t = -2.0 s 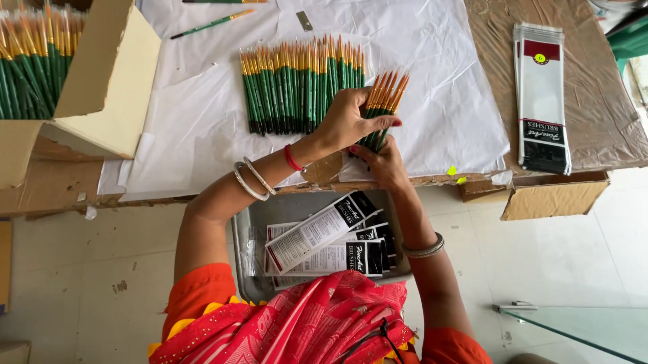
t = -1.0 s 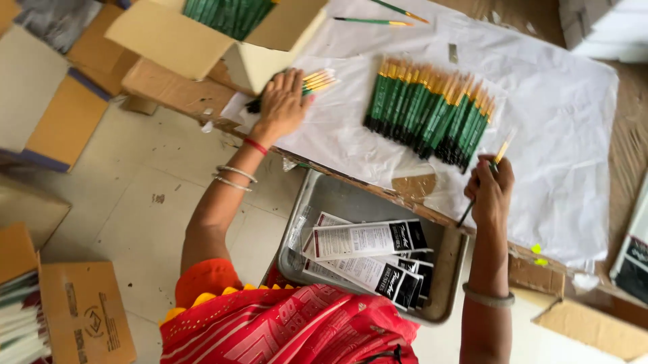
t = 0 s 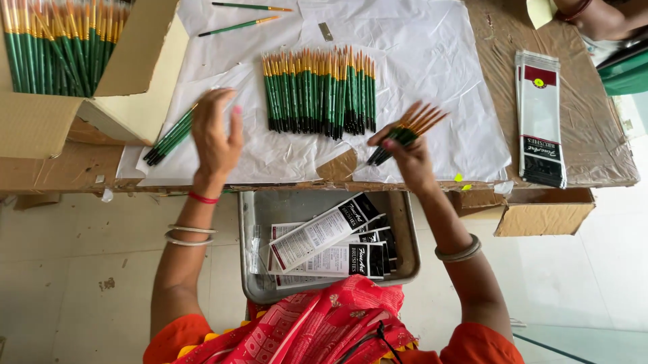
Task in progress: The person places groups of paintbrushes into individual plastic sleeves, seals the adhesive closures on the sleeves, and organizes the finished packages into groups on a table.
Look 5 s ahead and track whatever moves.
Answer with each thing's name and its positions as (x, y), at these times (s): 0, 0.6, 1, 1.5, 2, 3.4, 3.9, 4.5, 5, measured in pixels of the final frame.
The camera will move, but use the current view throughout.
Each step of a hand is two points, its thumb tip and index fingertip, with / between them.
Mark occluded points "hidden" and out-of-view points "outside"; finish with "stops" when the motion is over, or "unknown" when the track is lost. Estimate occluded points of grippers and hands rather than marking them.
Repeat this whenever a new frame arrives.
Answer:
bunch of green paintbrushes: (405, 133) (383, 126) (378, 124) (374, 125) (372, 120) (232, 147) (231, 143) (208, 145) (208, 145)
left hand: (240, 107)/(236, 93) (403, 117)/(406, 111) (399, 119)/(403, 108) (395, 116)/(402, 107) (387, 119)/(398, 118) (256, 159)/(233, 137) (248, 154)/(224, 134) (382, 137)/(386, 119) (402, 130)/(407, 123)
right hand: (387, 137)/(381, 134) (361, 162)/(356, 153) (360, 161)/(356, 152) (359, 161)/(355, 153) (359, 159)/(355, 153) (376, 86)/(389, 92) (402, 86)/(406, 90) (373, 164)/(368, 158) (368, 165)/(367, 152)

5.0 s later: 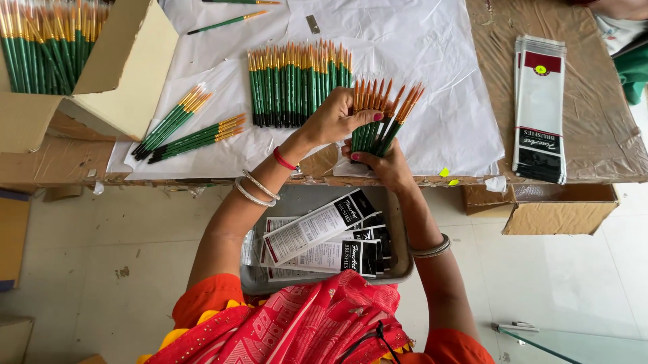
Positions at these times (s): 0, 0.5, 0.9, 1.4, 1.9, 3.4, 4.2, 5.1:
bunch of green paintbrushes: (373, 118) (367, 117) (368, 115) (351, 109) (307, 140) (216, 156) stops
bunch of green paintbrushes: hidden hidden hidden hidden hidden (397, 106) (366, 115) (351, 121)
left hand: (382, 117)/(388, 110) (380, 115)/(388, 108) (383, 116)/(388, 107) (362, 101)/(372, 103) (324, 140)/(315, 132) (322, 147)/(318, 123) (376, 110)/(384, 100) (368, 126)/(360, 131)
right hand: (354, 155)/(352, 141) (355, 154)/(352, 141) (355, 154)/(353, 139) (358, 150)/(355, 133) (388, 129)/(378, 136) (371, 141)/(369, 136) (357, 151)/(356, 139) (402, 127)/(394, 132)

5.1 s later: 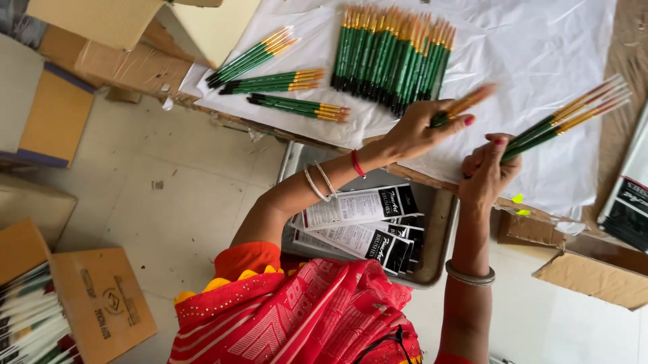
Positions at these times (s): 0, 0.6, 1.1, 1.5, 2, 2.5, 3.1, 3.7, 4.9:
bunch of green paintbrushes: (446, 114) (381, 134) (385, 135) (382, 132) (383, 137) (378, 143) stops
bunch of green paintbrushes: hidden hidden hidden (534, 57) (507, 133) (478, 135) (466, 129) (465, 122) (486, 156)
left hand: (465, 126)/(450, 128) (400, 157)/(393, 125) (401, 157)/(395, 127) (401, 152)/(396, 123) (424, 139)/(421, 111) (499, 140)/(500, 132) (497, 132)/(505, 127) (495, 133)/(500, 134) (404, 128)/(409, 119)
right hand: (500, 138)/(487, 141) (518, 123)/(502, 134) (444, 68)/(466, 72) (513, 73)/(510, 81) (476, 146)/(472, 142) (438, 164)/(436, 155) (436, 164)/(438, 154) (446, 157)/(443, 152) (527, 132)/(521, 120)

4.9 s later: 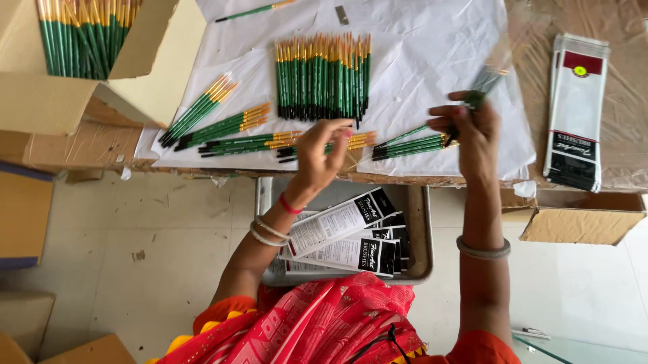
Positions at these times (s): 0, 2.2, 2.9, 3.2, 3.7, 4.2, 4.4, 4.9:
bunch of green paintbrushes: (478, 93) (533, 89) (510, 121) (538, 123) (575, 128) (571, 131) (571, 130) (561, 129)
right hand: (459, 107)/(451, 97) (500, 125)/(506, 112) (503, 155)/(509, 138) (500, 159)/(501, 145) (516, 161)/(518, 145) (518, 163)/(512, 150) (514, 164)/(511, 151) (505, 161)/(503, 152)

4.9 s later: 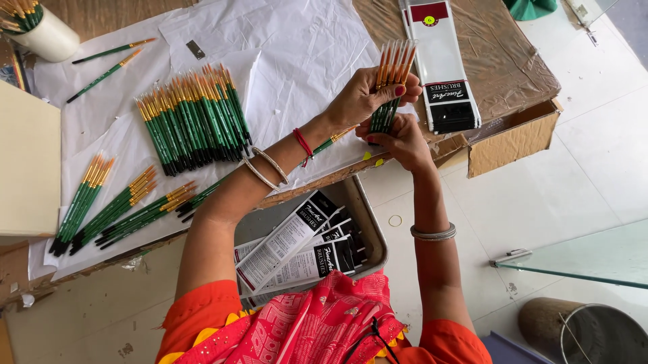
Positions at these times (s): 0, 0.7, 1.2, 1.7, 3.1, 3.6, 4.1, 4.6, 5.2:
bunch of green paintbrushes: (390, 91) (358, 88) (355, 107) (410, 74) (507, 162) (495, 151) (480, 114) (444, 110) (458, 174)
printed plastic brush sleeve: (440, 63) (440, 63) (440, 63) (440, 63) (456, 67) (449, 73) (438, 77) (447, 47) (397, 179)
stack of printed plastic sleeves: (440, 63) (440, 63) (440, 63) (440, 63) (455, 70) (448, 72) (438, 77) (441, 74) (414, 100)
left hand: (403, 87)/(416, 82) (363, 74)/(378, 79) (364, 87)/(379, 98) (344, 100)/(354, 125) (456, 119)/(448, 115) (438, 138)/(438, 116) (438, 83)/(481, 60) (440, 83)/(445, 82) (322, 179)/(332, 159)
right hand: (368, 136)/(362, 129) (348, 165)/(372, 117) (346, 159)/(386, 134) (401, 68)/(397, 91) (476, 148)/(474, 135) (470, 142)/(465, 131) (472, 119)/(465, 113) (456, 116)/(445, 101) (419, 177)/(414, 172)

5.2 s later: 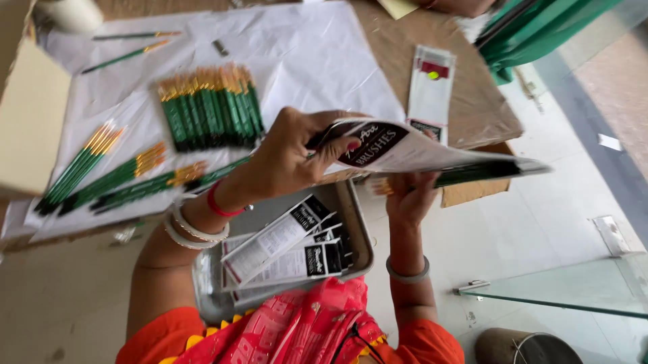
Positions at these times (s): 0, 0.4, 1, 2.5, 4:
bunch of green paintbrushes: (451, 175) (321, 210) (297, 191) hidden hidden
printed plastic brush sleeve: (420, 150) (282, 202) (254, 228) (217, 192) (228, 183)
left hand: (356, 139)/(367, 125) (272, 254)/(241, 208) (258, 242)/(248, 217) (217, 194)/(216, 186) (236, 201)/(241, 188)
right hand: (417, 174)/(412, 170) (298, 227)/(296, 212) (266, 194)/(274, 203) (248, 185)/(222, 170) (281, 199)/(280, 185)

